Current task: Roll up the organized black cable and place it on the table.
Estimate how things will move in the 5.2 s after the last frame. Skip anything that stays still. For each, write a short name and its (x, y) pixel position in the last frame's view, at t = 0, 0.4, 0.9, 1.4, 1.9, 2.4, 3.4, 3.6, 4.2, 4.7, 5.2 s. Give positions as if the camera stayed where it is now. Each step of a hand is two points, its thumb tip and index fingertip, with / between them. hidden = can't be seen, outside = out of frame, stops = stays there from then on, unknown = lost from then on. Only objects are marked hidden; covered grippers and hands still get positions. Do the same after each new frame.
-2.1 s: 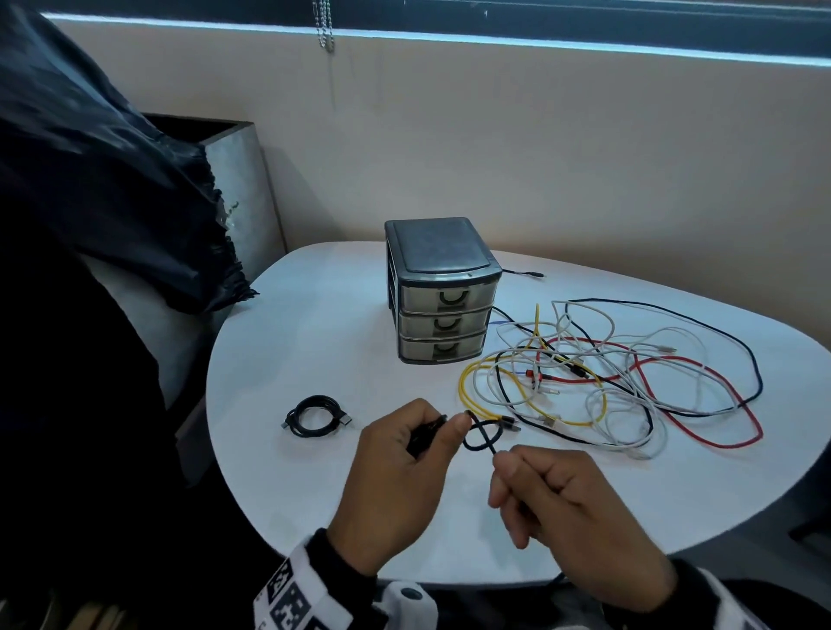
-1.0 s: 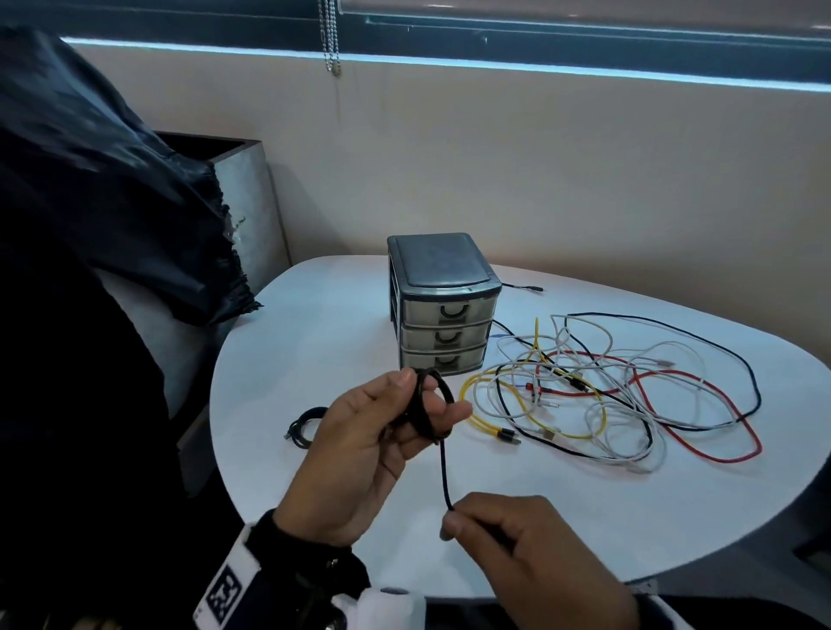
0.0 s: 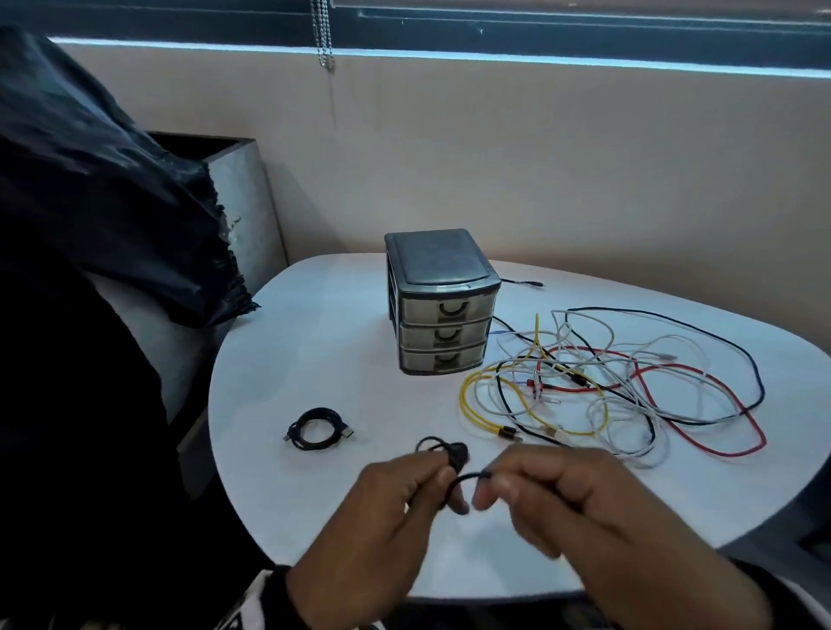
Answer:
long black cable: (451, 461) (395, 407) (492, 506) (451, 428) (412, 400) (453, 426) (479, 483) (479, 469) (482, 401) (466, 432) (472, 385)
left hand: (446, 468)/(460, 509) (363, 397)/(407, 385) (471, 472)/(504, 527) (444, 416)/(448, 469) (407, 394)/(422, 438) (431, 401)/(472, 410) (489, 429)/(475, 509) (488, 441)/(457, 504) (485, 457)/(498, 452) (433, 412)/(483, 425) (480, 442)/(478, 403)
right hand: (497, 475)/(485, 505) (448, 503)/(445, 533) (511, 435)/(517, 459) (477, 459)/(479, 492) (442, 542)/(443, 573) (467, 453)/(463, 494) (464, 499)/(443, 489) (476, 485)/(456, 476) (497, 405)/(484, 419) (480, 428)/(475, 445) (485, 384)/(471, 401)

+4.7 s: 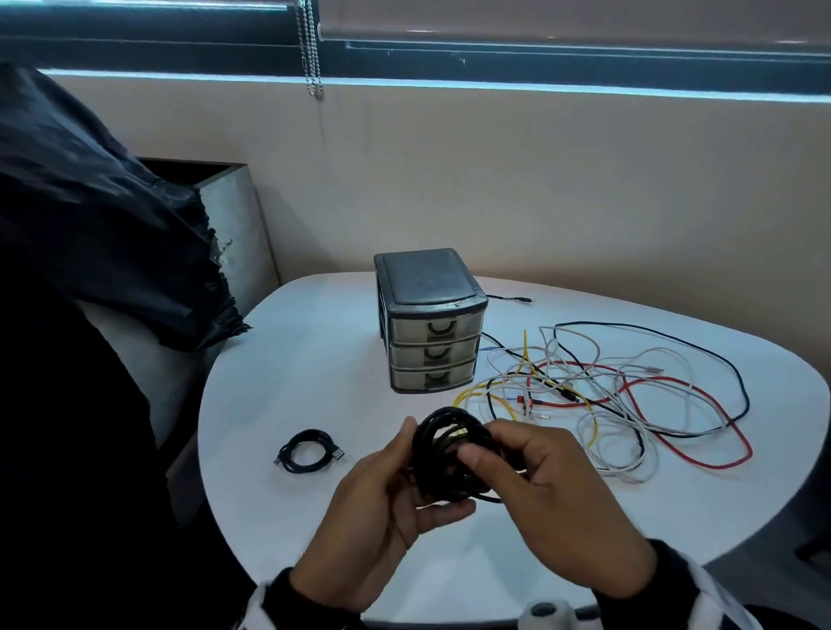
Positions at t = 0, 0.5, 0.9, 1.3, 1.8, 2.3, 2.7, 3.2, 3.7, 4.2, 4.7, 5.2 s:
long black cable: (452, 453) (457, 406) (461, 412) (474, 405) (439, 456) (422, 451) (406, 429) (402, 432) (413, 418) (410, 401) (408, 397) (393, 391)
left hand: (419, 434)/(469, 446) (465, 463)/(464, 423) (450, 440)/(451, 426) (491, 478)/(474, 432) (451, 447)/(457, 419) (444, 424)/(441, 410) (402, 388)/(417, 383) (398, 395)/(408, 387) (379, 376)/(411, 379) (374, 376)/(393, 354) (304, 383)/(323, 374) (285, 386)/(297, 365)
right hand: (465, 449)/(461, 466) (470, 404)/(457, 421) (475, 412)/(458, 429) (483, 408)/(471, 435) (449, 440)/(452, 474) (434, 470)/(446, 446) (418, 452)/(426, 450) (442, 436)/(440, 441) (490, 406)/(488, 390) (469, 455)/(465, 447) (612, 359)/(590, 377) (608, 335)/(597, 339)

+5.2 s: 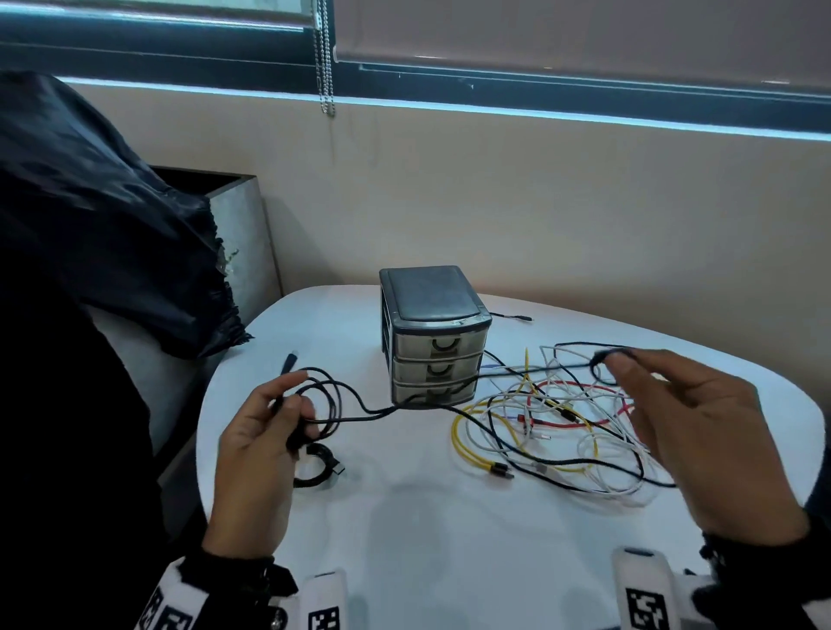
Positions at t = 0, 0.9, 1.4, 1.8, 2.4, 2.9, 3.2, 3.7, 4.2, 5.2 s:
long black cable: (403, 408) (483, 512) (474, 437) (481, 456) (458, 474) (470, 471) (496, 455) (511, 518) (484, 456) (397, 401)
left hand: (292, 398)/(306, 378) (315, 369)/(321, 367) (487, 372)/(491, 364) (492, 413)/(495, 410) (492, 420)/(450, 410) (489, 420)/(497, 405) (496, 405)/(505, 407) (534, 501)/(509, 524) (464, 433)/(454, 460) (372, 397)/(342, 384)
right hand: (617, 359)/(605, 363) (632, 361)/(623, 367) (536, 365)/(529, 370) (505, 398)/(507, 416) (476, 442)/(472, 439) (505, 411)/(493, 431) (526, 407)/(506, 442) (540, 483)/(533, 476) (496, 484)/(499, 505) (688, 357)/(711, 387)

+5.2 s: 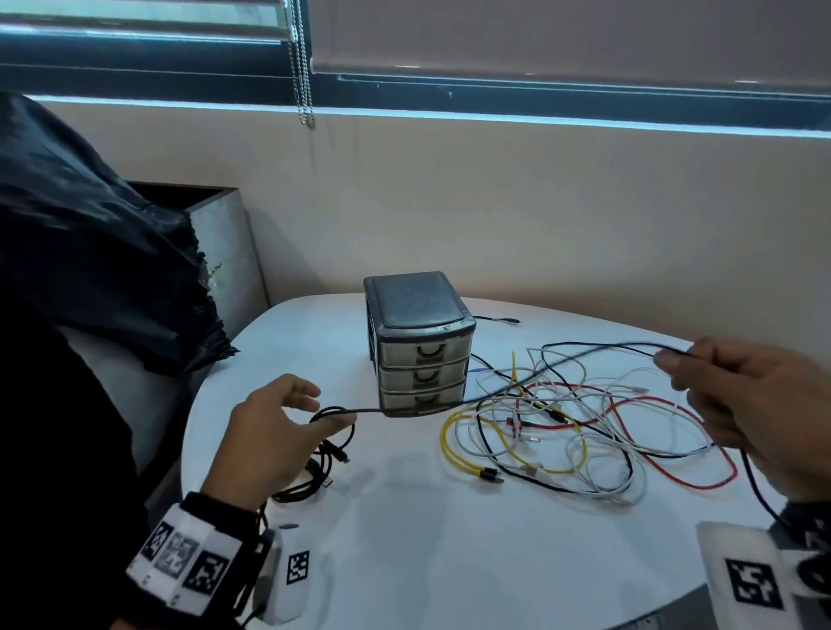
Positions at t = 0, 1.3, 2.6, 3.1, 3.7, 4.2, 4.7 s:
long black cable: (377, 412) (400, 474) (491, 535) (450, 508) (387, 471) (397, 455) (437, 502)
left hand: (354, 408)/(324, 396) (438, 493)/(442, 565) (452, 425)/(473, 467) (429, 423)/(453, 447) (358, 403)/(390, 399) (386, 420)/(433, 439) (421, 472)/(448, 525)
right hand: (659, 356)/(684, 386) (468, 524)/(446, 528) (479, 420)/(475, 431) (467, 457)/(455, 478) (416, 519)/(399, 540) (440, 483)/(426, 495) (470, 467)/(465, 484)

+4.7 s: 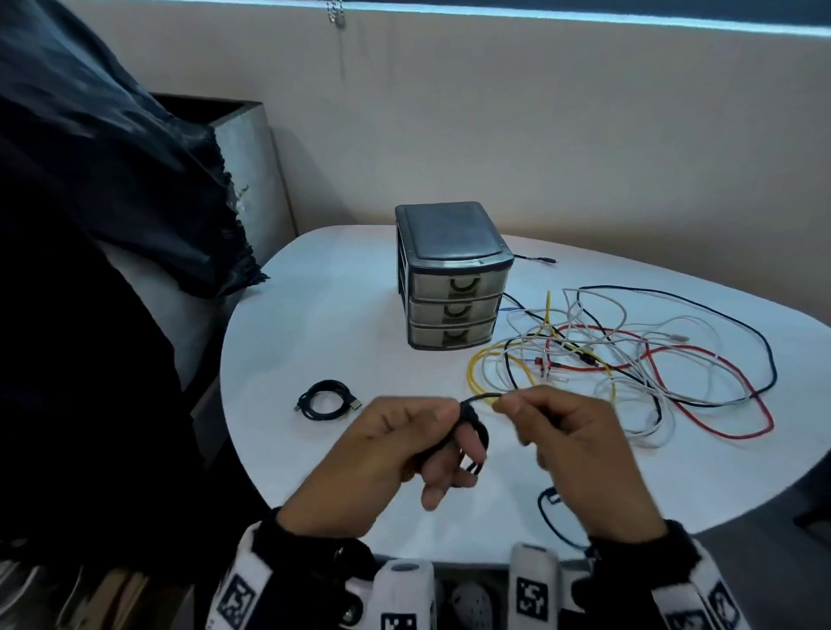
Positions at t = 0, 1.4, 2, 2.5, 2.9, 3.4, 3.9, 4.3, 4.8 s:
long black cable: (470, 429) (567, 448) (405, 472) (440, 435) (436, 456) (441, 458) (448, 451) (480, 436) (404, 407)
left hand: (458, 399)/(483, 450) (518, 476)/(518, 532) (399, 387)/(411, 417) (408, 374)/(411, 421) (416, 391)/(438, 447) (427, 385)/(430, 443) (424, 389)/(435, 440) (465, 395)/(464, 447) (384, 359)/(384, 410)
right hand: (503, 399)/(498, 414) (670, 370)/(667, 377) (494, 543)/(488, 570) (515, 462)/(485, 485) (492, 456)/(488, 475) (505, 448)/(513, 454) (490, 438)/(483, 446) (461, 467)/(453, 477) (474, 468)/(469, 445)

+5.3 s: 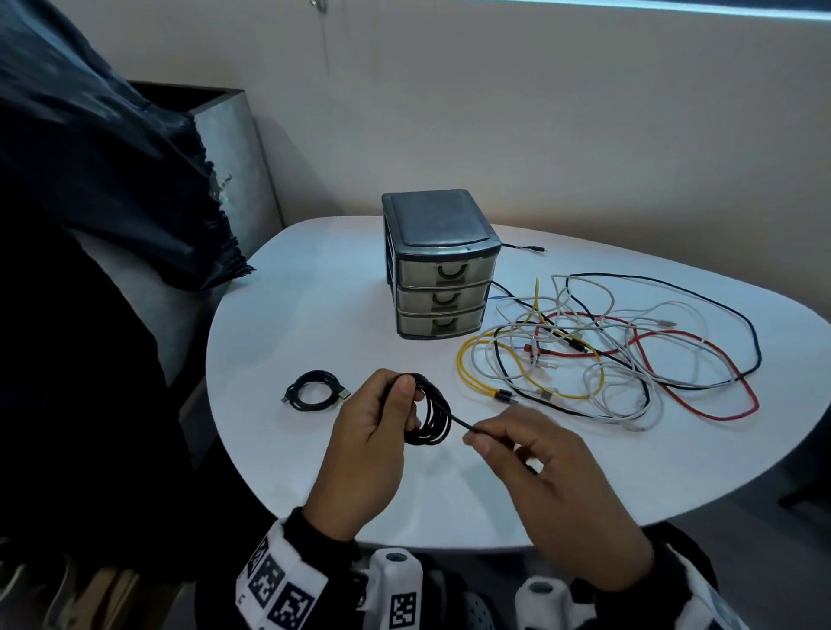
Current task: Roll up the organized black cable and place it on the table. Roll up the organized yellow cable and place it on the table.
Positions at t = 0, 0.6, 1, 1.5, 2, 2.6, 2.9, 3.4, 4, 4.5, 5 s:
long black cable: (425, 410) (424, 414) (424, 419) (442, 426) (437, 420) (427, 422) (403, 438) (384, 379) (375, 344) stops
left hand: (408, 373)/(422, 402) (411, 376)/(432, 401) (406, 379)/(430, 406) (421, 389)/(438, 412) (435, 402)/(430, 398) (412, 400)/(410, 389) (407, 425)/(400, 404) (352, 410)/(348, 395) (391, 402)/(395, 403) (454, 407)/(458, 412) (454, 369)/(461, 397)
right hand: (480, 434)/(470, 454) (465, 397)/(460, 421) (458, 405)/(444, 412) (455, 434)/(426, 432) (447, 432)/(447, 413) (447, 431)/(453, 400) (410, 456)/(409, 419) (397, 380)/(397, 370) (519, 412)/(527, 405) (476, 400)/(485, 393) (444, 416)/(446, 420)

